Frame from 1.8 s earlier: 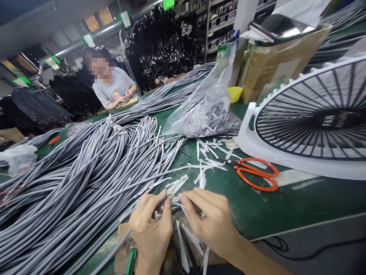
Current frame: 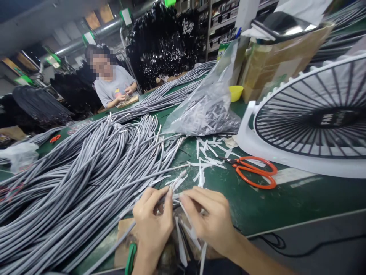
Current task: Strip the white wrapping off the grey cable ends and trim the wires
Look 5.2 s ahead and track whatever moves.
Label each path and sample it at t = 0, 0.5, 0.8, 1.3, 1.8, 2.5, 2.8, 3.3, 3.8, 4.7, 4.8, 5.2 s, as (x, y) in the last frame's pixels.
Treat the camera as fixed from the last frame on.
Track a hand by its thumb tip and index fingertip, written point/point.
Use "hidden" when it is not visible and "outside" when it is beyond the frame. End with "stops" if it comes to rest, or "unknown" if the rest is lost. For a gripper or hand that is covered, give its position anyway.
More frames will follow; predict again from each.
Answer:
grey cable with white-wrapped end: (127, 232) (127, 236) (126, 238) (127, 227) (125, 248) (128, 236) (129, 237) (130, 234) stops
left hand: (168, 191)/(172, 190) (167, 193)/(170, 191) (167, 193)/(169, 194) (169, 196)/(174, 192) (163, 189)/(169, 191) (164, 192)/(170, 191) (165, 192)/(171, 190) (166, 192)/(172, 189) (168, 195)/(176, 192) (177, 201)/(181, 201) (177, 201)/(181, 203) (175, 199)/(180, 206)
right hand: (184, 194)/(181, 210) (184, 186)/(180, 192) (181, 190)/(177, 200) (183, 192)/(179, 205) (182, 193)/(174, 198) (180, 187)/(177, 193) (181, 187)/(177, 193) (181, 187)/(178, 194) (179, 191)/(177, 200) (182, 190)/(183, 200) (182, 190)/(182, 200) (180, 192)/(180, 202)

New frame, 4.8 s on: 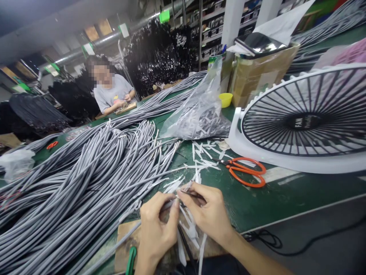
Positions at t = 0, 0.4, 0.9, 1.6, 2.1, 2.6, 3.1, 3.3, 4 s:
grey cable with white-wrapped end: (132, 231) (131, 231) (132, 231) (131, 245) (130, 243) stops
left hand: (175, 200)/(179, 202) (173, 199)/(178, 206) (173, 199)/(177, 209) (170, 196)/(174, 197) (167, 196)/(171, 193) (168, 195)/(172, 193) (165, 195)/(169, 193) (165, 196)/(170, 191) (169, 200)/(173, 197)
right hand: (179, 189)/(180, 199) (178, 191)/(178, 201) (178, 190)/(183, 206) (182, 192)/(188, 215) (176, 190)/(175, 201) (175, 198)/(175, 210) (176, 190)/(175, 202) (175, 191)/(174, 202) (175, 192)/(178, 210)

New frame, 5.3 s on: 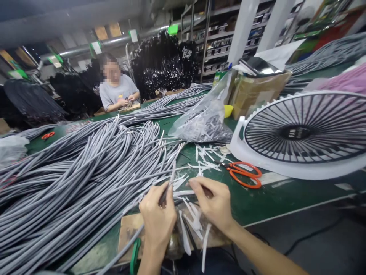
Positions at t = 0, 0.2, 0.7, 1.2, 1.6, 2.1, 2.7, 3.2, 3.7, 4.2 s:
grey cable with white-wrapped end: (135, 237) (137, 232) (141, 231) (143, 228) (144, 226) (144, 225) (139, 232) (145, 228) (141, 233) (144, 227)
left hand: (167, 186)/(170, 182) (171, 188)/(173, 183) (171, 187)/(175, 186) (174, 189)/(179, 189) (175, 189)/(179, 189) (176, 191)/(181, 192) (169, 186)/(173, 186) (180, 192)/(179, 192) (170, 187)/(173, 189) (174, 189)/(178, 190)
right hand: (190, 184)/(185, 196) (184, 182)/(182, 193) (189, 182)/(187, 194) (189, 181)/(187, 194) (188, 183)/(187, 197) (188, 184)/(187, 198) (191, 194)/(193, 213) (188, 186)/(185, 193) (191, 193)/(186, 190) (187, 185)/(185, 198)

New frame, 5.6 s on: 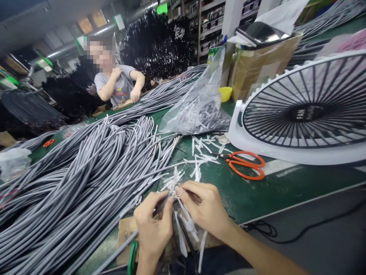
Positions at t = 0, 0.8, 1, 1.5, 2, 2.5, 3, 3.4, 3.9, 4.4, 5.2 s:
grey cable with white-wrapped end: (130, 240) (129, 244) (130, 242) (132, 241) (130, 242) (129, 247) (129, 248) (122, 251) (118, 247) (124, 240) (129, 240)
left hand: (169, 197)/(171, 198) (160, 193)/(166, 207) (163, 195)/(169, 200) (169, 195)/(170, 210) (163, 190)/(158, 215) (165, 194)/(167, 193) (166, 196)/(168, 193) (159, 196)/(161, 194) (155, 196)/(160, 198) (161, 196)/(165, 197) (158, 195)/(166, 200)
right hand: (178, 186)/(181, 202) (177, 191)/(179, 207) (175, 190)/(177, 202) (179, 194)/(178, 208) (176, 196)/(177, 183) (177, 201)/(175, 210) (172, 197)/(171, 172) (171, 191)/(173, 191) (192, 185)/(186, 191) (173, 189)/(175, 189) (183, 185)/(181, 192)

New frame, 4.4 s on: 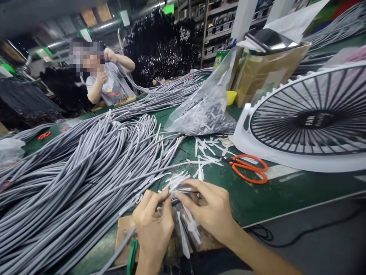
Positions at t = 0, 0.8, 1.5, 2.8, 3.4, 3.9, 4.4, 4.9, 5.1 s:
grey cable with white-wrapped end: (127, 239) (133, 240) (133, 238) (131, 243) (133, 241) (131, 245) (128, 249) (133, 244) (132, 245)
left hand: (166, 195)/(170, 196) (163, 193)/(170, 200) (173, 196)/(175, 196) (168, 195)/(173, 195) (173, 197)/(178, 200) (171, 194)/(173, 195) (158, 191)/(159, 186) (172, 193)/(168, 185) (171, 192)/(172, 191)
right hand: (179, 188)/(180, 188) (190, 184)/(187, 192) (187, 191)/(181, 196) (182, 187)/(193, 207) (180, 190)/(190, 211) (195, 201)/(200, 224) (188, 186)/(192, 183) (179, 193)/(175, 195) (180, 193)/(178, 199)

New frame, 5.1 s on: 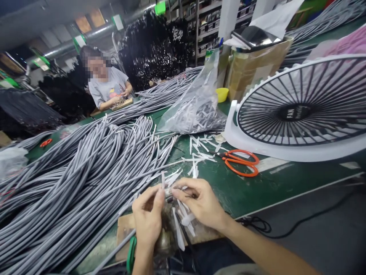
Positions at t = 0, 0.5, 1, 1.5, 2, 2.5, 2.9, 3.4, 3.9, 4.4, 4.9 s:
grey cable with white-wrapped end: (127, 239) (122, 247) (121, 233) (122, 229) (126, 230) (129, 233) (115, 244) (126, 234) (130, 240) (128, 238) (126, 244)
left hand: (164, 189)/(166, 189) (171, 195)/(172, 196) (158, 187)/(162, 188) (159, 190)/(166, 192) (163, 190)/(167, 191) (168, 191)/(169, 190) (160, 195)/(163, 192) (169, 185)/(174, 183) (166, 184)/(170, 189) (172, 194)/(177, 198) (155, 182)/(160, 187)
right hand: (171, 190)/(170, 195) (189, 170)/(187, 173) (187, 180)/(186, 186) (177, 184)/(178, 194) (175, 186)/(178, 198) (190, 178)/(191, 188) (189, 187)/(190, 197) (176, 171)/(178, 182) (178, 184)/(178, 194) (190, 162)/(184, 171) (159, 197)/(166, 196)

